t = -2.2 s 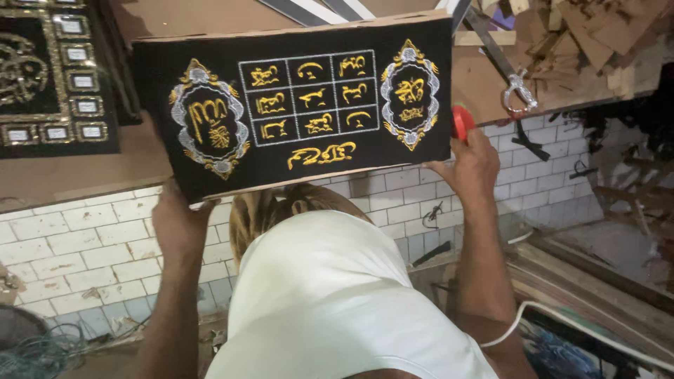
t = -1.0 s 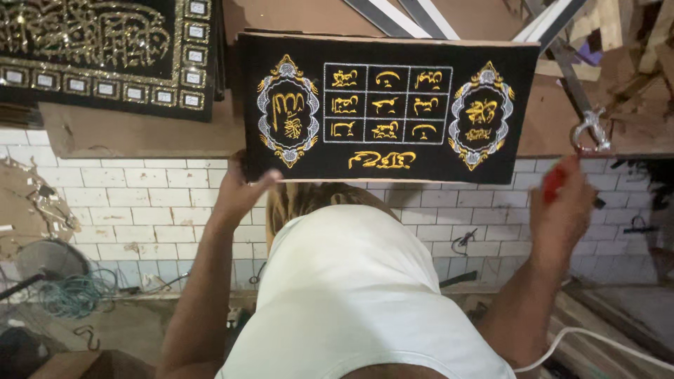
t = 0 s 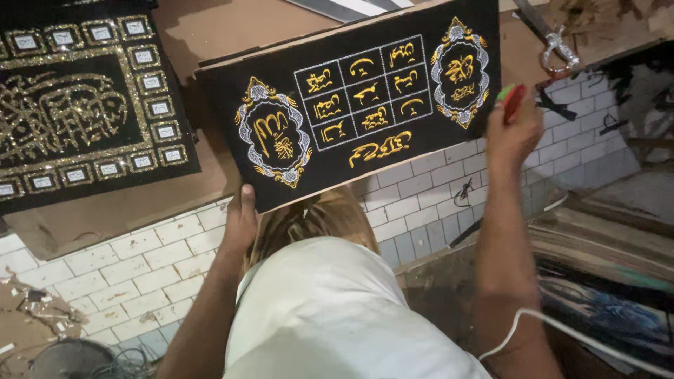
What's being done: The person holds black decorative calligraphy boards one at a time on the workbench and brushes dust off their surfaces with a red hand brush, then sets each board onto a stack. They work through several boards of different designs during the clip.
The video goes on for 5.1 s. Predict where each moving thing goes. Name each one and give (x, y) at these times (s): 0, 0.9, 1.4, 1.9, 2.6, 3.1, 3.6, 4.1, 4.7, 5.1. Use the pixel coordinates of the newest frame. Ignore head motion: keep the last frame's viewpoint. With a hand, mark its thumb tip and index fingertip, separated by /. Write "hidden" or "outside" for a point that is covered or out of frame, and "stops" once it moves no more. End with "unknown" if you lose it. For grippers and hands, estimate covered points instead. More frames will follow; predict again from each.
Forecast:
red hand brush with green bristles: (512, 103) (287, 154) outside (351, 30) (273, 203) (245, 192) outside (533, 62) (402, 72) (215, 103)
left hand: (245, 187)/(254, 186) (246, 187)/(255, 191) (239, 185)/(241, 181) (253, 206)/(249, 190) (249, 202)/(250, 184) (249, 203)/(254, 189) (247, 207)/(245, 191) (247, 205)/(243, 189) (154, 212)/(154, 207) outside
right hand: (494, 98)/(498, 87) (321, 153)/(309, 138) outside (333, 60)/(327, 47) (276, 183)/(256, 190) (262, 202)/(238, 201) outside (512, 64)/(525, 41) (360, 155)/(379, 98) (206, 196)/(215, 128)

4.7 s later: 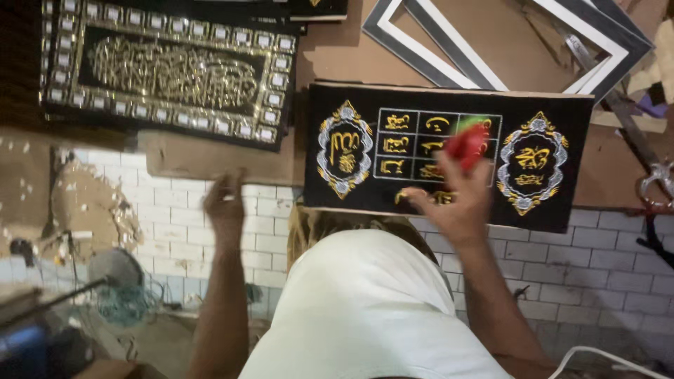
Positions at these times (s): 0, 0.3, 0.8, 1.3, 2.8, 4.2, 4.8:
red hand brush with green bristles: (469, 142) (315, 114) (286, 96) (311, 108) (299, 101) (615, 282) (590, 213)
black calligraphy board with grid and two medallions: outside outside outside outside outside (440, 160) (428, 153)
black panel with glittery gold calligraphy and border: (174, 76) (174, 76) (175, 69) (210, 79) stops
left hand: (237, 174)/(238, 171) (85, 116)/(65, 107) (36, 85)/(39, 88) (19, 10)/(34, 21) outside (322, 161)/(307, 132) (311, 200)/(305, 201)
right hand: (406, 196)/(440, 156) (276, 176)/(306, 131) (260, 143)/(274, 117) (278, 132)/(298, 111) (248, 126)/(288, 106) (559, 258)/(598, 265) (545, 231)/(566, 225)

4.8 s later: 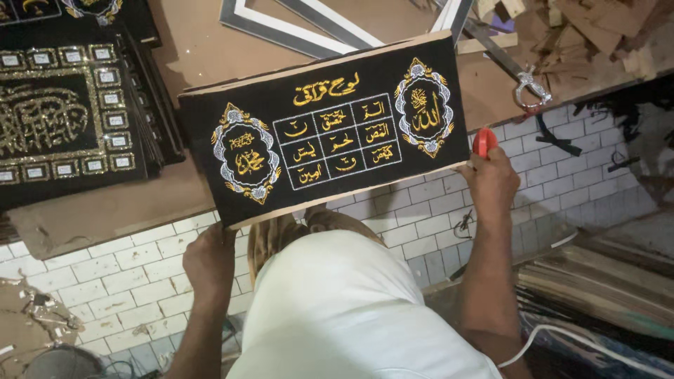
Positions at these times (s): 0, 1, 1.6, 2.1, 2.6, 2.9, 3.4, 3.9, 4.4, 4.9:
red hand brush with green bristles: (484, 143) (475, 107) (452, 51) (279, 102) (199, 96) (219, 201) (220, 163) (367, 77) (432, 134) (431, 130)
black calligraphy board with grid and two medallions: (335, 135) (339, 142) (344, 141) (349, 135) (335, 140) (339, 136) (344, 137) (340, 142) (344, 140) (342, 137)
left hand: (232, 227)/(227, 231) (224, 197)/(231, 201) (227, 197)/(238, 204) (228, 196)/(246, 213) (215, 197)/(223, 182) (218, 198)/(228, 184) (231, 196)/(238, 188) (222, 194)/(234, 186) (216, 196)/(225, 180) (216, 190)/(220, 178)
right hand: (457, 172)/(471, 160) (448, 106)/(463, 90) (418, 58)/(422, 51) (272, 123)/(271, 108) (208, 120)/(191, 111) (224, 201)/(201, 197) (237, 169)/(223, 148) (362, 81)/(357, 72) (422, 143)/(427, 126) (428, 139)/(434, 120)

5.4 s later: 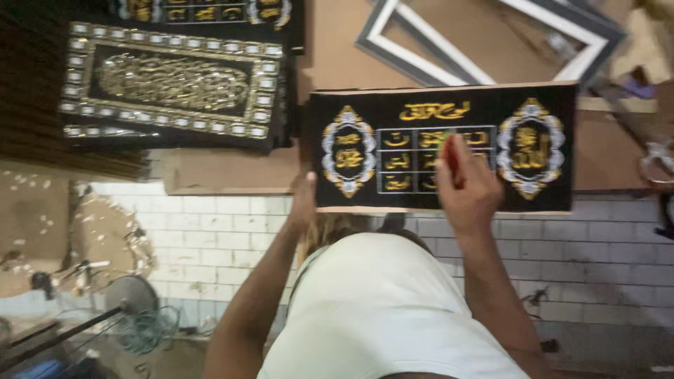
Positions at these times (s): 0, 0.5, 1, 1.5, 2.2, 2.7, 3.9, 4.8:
red hand brush with green bristles: (453, 158) (391, 161) (191, 76) (205, 87) (202, 83) (201, 82) (570, 269) hidden
black calligraphy board with grid and two medallions: (205, 13) (205, 13) (205, 13) (214, 3) outside hidden (438, 146) (426, 142)
left hand: (313, 174)/(313, 170) (239, 182)/(256, 177) (49, 30)/(56, 30) (129, 37)/(125, 40) outside unknown
right hand: (446, 164)/(462, 141) (381, 163)/(392, 140) (186, 85)/(195, 60) (200, 91)/(208, 69) (194, 86)/(204, 63) (201, 81)/(203, 66) (572, 242)/(608, 230) unknown

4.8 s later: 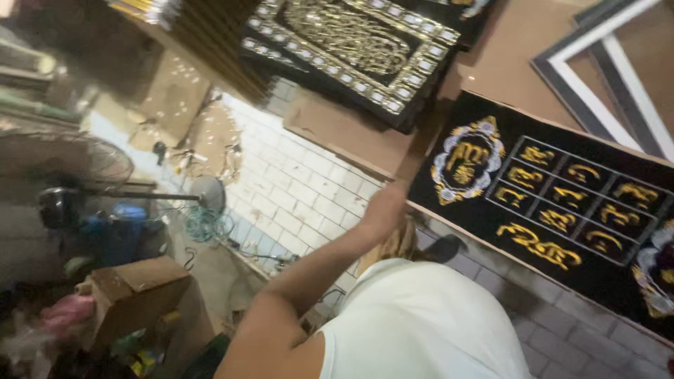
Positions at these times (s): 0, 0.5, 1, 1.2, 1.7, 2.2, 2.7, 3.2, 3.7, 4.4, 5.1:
red hand brush with green bristles: hidden hidden (660, 345) (514, 232) outside (460, 213) (459, 186) outside outside (485, 182) (470, 138)
left hand: (401, 202)/(400, 198) (403, 205)/(398, 198) (430, 191)/(416, 176) (431, 169)/(432, 178) (436, 169)/(449, 175) (438, 170)/(447, 179) (434, 171)/(437, 183) (433, 171)/(438, 179) (434, 169)/(438, 177) (426, 164)/(428, 183) (428, 164)/(432, 183)

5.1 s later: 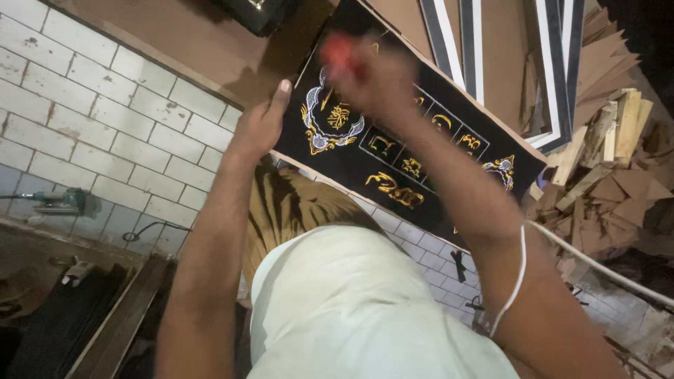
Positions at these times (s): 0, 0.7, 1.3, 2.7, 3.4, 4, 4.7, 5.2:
red hand brush with green bristles: (341, 58) (469, 125) (553, 170) (365, 21) (392, 164) (348, 124) (353, 132) (349, 137)
left hand: (285, 85)/(284, 108) (287, 87)/(286, 88) (284, 86)/(286, 102) (286, 96)/(285, 88) outside outside outside outside

